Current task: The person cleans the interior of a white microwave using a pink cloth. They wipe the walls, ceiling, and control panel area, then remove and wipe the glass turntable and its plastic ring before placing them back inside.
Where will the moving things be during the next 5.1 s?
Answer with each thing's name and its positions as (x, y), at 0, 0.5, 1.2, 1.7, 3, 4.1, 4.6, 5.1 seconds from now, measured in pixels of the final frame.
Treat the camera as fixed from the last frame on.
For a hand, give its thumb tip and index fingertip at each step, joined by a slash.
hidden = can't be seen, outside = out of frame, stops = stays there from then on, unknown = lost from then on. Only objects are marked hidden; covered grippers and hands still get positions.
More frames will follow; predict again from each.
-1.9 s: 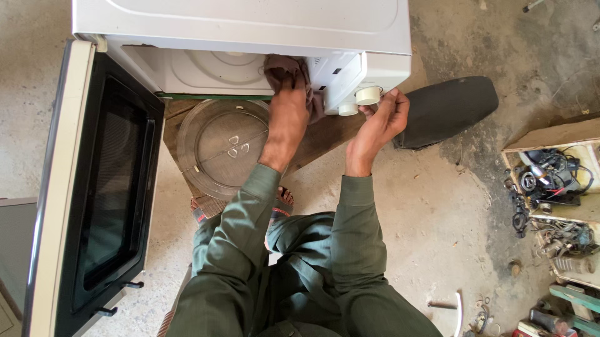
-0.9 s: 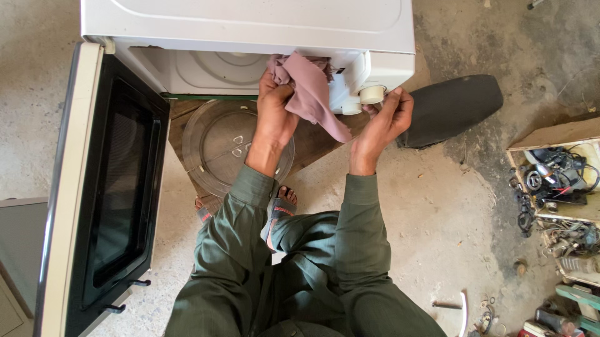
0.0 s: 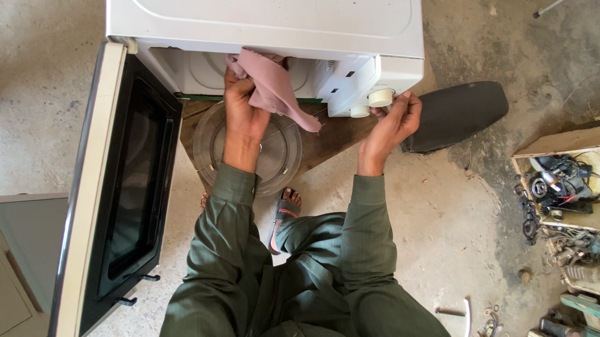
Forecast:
pink cloth: (266, 82) (240, 80) (230, 99) (270, 117) (251, 71) (265, 72) (298, 73) (221, 64)
left hand: (255, 81)/(245, 50) (227, 78)/(212, 47) (229, 90)/(222, 68) (266, 97)/(272, 84) (199, 79)/(219, 50) (197, 76)/(220, 50) (200, 77)/(219, 50) (202, 80)/(224, 59)
right hand: (409, 95)/(396, 93) (408, 95)/(396, 92) (408, 95)/(395, 94) (291, 122)/(302, 92) (245, 64)/(250, 51) (267, 67)/(262, 53) (294, 62)/(297, 51) (212, 61)/(211, 46)

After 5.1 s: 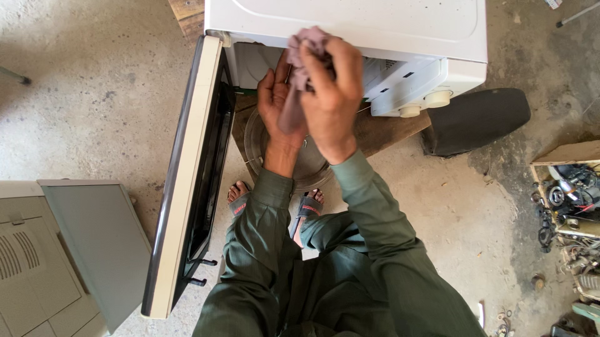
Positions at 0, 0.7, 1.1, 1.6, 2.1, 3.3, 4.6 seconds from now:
pink cloth: (306, 64) (325, 94) (332, 95) (265, 73) (267, 75) hidden (316, 79)
left hand: (268, 77)/(290, 57) (293, 82)/(312, 83) (261, 91)/(270, 95) (259, 94)/(277, 94) (260, 96)/(271, 94) (261, 92)/(271, 92) (266, 93)/(273, 91)
right hand: (295, 60)/(302, 46) (335, 110)/(326, 89) (346, 108)/(337, 82) (266, 57)/(265, 59) (277, 66)/(271, 54) (293, 29)/(295, 21) (338, 66)/(337, 61)

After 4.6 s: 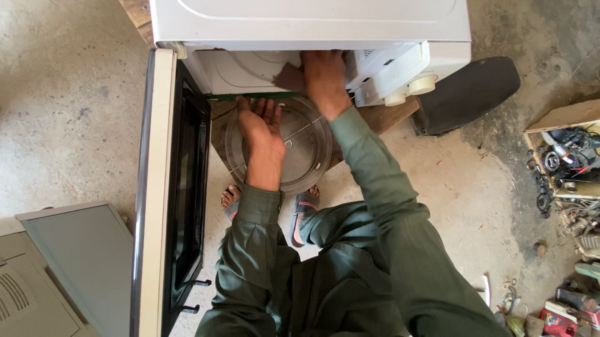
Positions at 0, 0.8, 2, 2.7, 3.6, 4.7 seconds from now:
pink cloth: (291, 77) (290, 59) (287, 73) (235, 71) (254, 71) (221, 67)
right hand: (312, 61)/(310, 56) (305, 59)/(307, 47) (304, 54)/(302, 36) (235, 50)/(234, 37) (264, 94)/(253, 78) (233, 48)/(223, 37)

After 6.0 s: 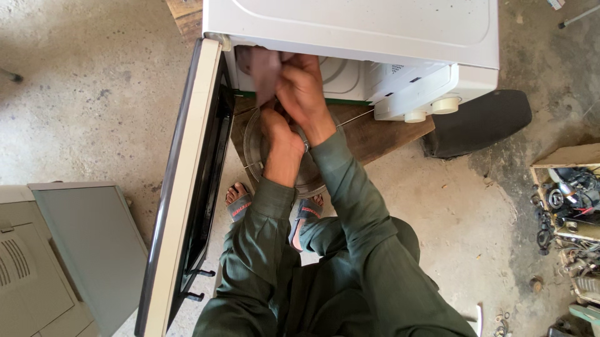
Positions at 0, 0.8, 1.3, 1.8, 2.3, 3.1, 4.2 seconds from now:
pink cloth: (262, 71) (251, 68) (244, 78) (282, 79) (252, 82) (337, 95) (378, 96)
left hand: (264, 99)/(274, 90) (269, 103)/(283, 92) (265, 88)/(278, 75) (264, 95)/(277, 82) (260, 97)/(272, 84) (259, 99)/(276, 95) (266, 100)/(288, 99)
right hand: (281, 72)/(282, 43) (261, 72)/(270, 62) (249, 83)/(245, 72) (280, 89)/(268, 81) (265, 108)/(252, 94) (342, 117)/(338, 107) (362, 113)/(371, 104)

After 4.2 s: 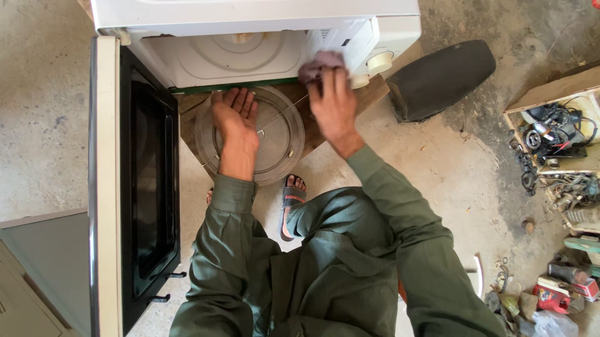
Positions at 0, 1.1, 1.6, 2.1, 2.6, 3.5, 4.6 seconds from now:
pink cloth: (322, 67) (391, 55) (399, 40) (395, 33) (395, 27) (397, 55) (358, 94)
left hand: (213, 92)/(237, 87) (325, 73)/(339, 67) (343, 72)/(352, 59) stops
right hand: (311, 87)/(316, 76) (404, 52)/(412, 43) (404, 43)/(402, 33) (393, 37)/(393, 29) (382, 46)/(389, 31) (410, 43)/(419, 39) (371, 81)/(379, 79)

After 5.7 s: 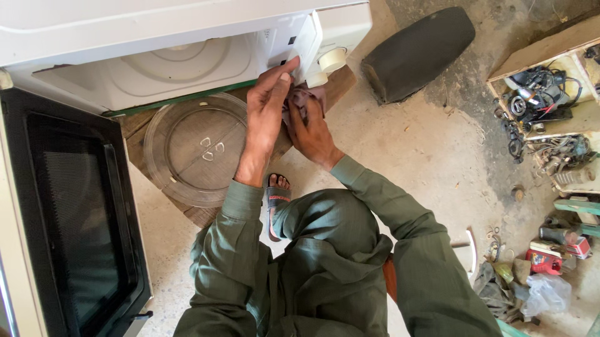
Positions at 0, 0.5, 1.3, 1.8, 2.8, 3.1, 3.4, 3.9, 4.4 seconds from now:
pink cloth: (306, 99) (305, 82) (321, 92) (334, 82) (317, 85) (312, 85) (317, 93) (288, 104) (313, 93)
left hand: (284, 77)/(295, 62) (272, 76)/(287, 68) stops
right hand: (290, 118)/(290, 99) (282, 120)/(291, 92) (354, 62)/(364, 57) (348, 60)/(357, 51) (301, 112)/(336, 74) (304, 96)/(334, 70) (336, 76)/(328, 67) (290, 107)/(302, 79) (320, 92)/(338, 74)

